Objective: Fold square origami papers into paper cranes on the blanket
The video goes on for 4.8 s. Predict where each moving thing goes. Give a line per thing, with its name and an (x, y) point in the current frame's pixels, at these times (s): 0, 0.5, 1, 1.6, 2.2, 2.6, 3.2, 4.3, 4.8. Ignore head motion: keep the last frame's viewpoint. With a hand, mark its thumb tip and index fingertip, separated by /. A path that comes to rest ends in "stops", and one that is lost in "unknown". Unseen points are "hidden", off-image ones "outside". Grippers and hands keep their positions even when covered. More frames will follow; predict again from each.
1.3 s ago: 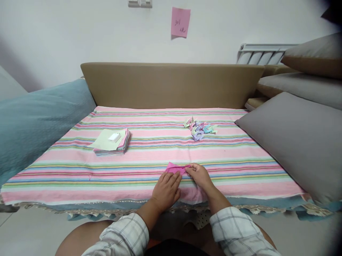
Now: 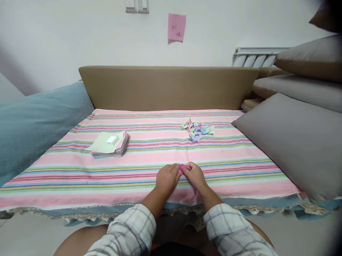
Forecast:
left hand: (181, 173)/(180, 165) (180, 174)/(182, 168) (180, 174)/(183, 168) (179, 175)/(183, 170) (182, 180)/(183, 171) (181, 185)/(183, 174) stops

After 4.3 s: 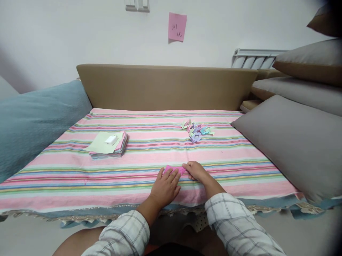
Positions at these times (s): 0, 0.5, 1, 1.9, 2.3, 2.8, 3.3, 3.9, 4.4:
right hand: (181, 164)/(186, 170) (184, 170)/(186, 171) (185, 167)/(188, 171) (185, 167)/(188, 169) (185, 165)/(187, 169) (190, 166)/(187, 165) (188, 166)/(185, 166) (193, 169)/(187, 163) (193, 172)/(188, 167)

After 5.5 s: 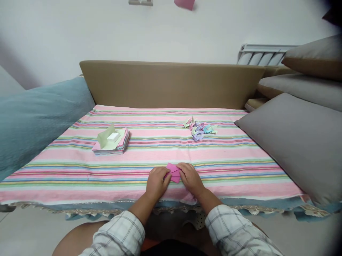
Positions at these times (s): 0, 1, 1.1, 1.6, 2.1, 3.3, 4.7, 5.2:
left hand: (171, 174)/(171, 172) (167, 173)/(168, 171) (167, 173)/(168, 171) (166, 173)/(168, 171) (166, 173)/(169, 172) (166, 175)/(171, 173) (173, 191)/(176, 176) (173, 192)/(175, 176)

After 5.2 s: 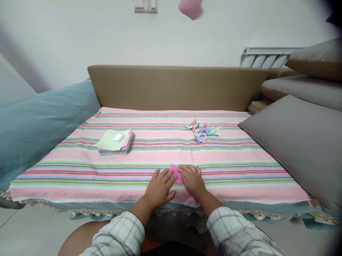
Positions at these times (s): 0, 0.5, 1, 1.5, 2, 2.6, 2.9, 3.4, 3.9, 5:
left hand: (176, 192)/(178, 177) (172, 192)/(171, 178) (172, 191)/(171, 178) (172, 191)/(172, 175) (180, 197)/(182, 176) (179, 196)/(181, 177) (179, 195)/(181, 176) (179, 194)/(183, 175) (180, 194)/(184, 176) (184, 194)/(186, 174)
right hand: (182, 174)/(176, 170) (182, 174)/(176, 169) (182, 174)/(177, 170) (182, 174)/(177, 170) (182, 173)/(177, 169) (185, 171)/(181, 167) (189, 170)/(184, 166) (187, 178)/(185, 171) (191, 162)/(191, 166) (189, 162)/(191, 165)

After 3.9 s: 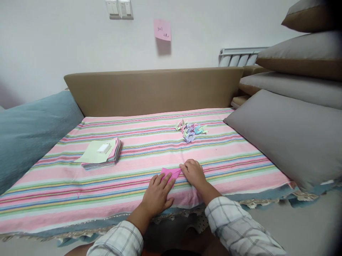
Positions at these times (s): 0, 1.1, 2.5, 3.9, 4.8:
right hand: (182, 165)/(183, 169) (180, 165)/(183, 168) (181, 179)/(180, 171) (182, 192)/(176, 175) (184, 186)/(181, 172)

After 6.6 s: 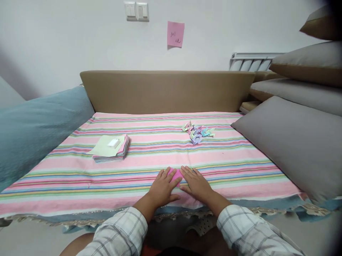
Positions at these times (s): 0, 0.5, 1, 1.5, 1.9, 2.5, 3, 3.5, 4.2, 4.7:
bright pink origami paper: (177, 174) (176, 176) (174, 177) (175, 177) (172, 177) (171, 178) (170, 177) (171, 178) stops
left hand: (180, 199)/(181, 178) (173, 201)/(175, 180) (165, 200)/(166, 183) (172, 190)/(173, 178) (166, 178)/(167, 180) (164, 178)/(164, 181) (161, 179)/(163, 177) (162, 182)/(168, 179) (172, 194)/(174, 181) (172, 195)/(174, 181)
right hand: (179, 187)/(179, 171) (179, 188)/(179, 171) (179, 188)/(179, 171) (180, 187)/(179, 170) (174, 188)/(172, 174) (171, 191)/(169, 177) (171, 190)/(169, 177) (171, 190)/(169, 175) (172, 189)/(170, 173) (170, 187)/(173, 170)

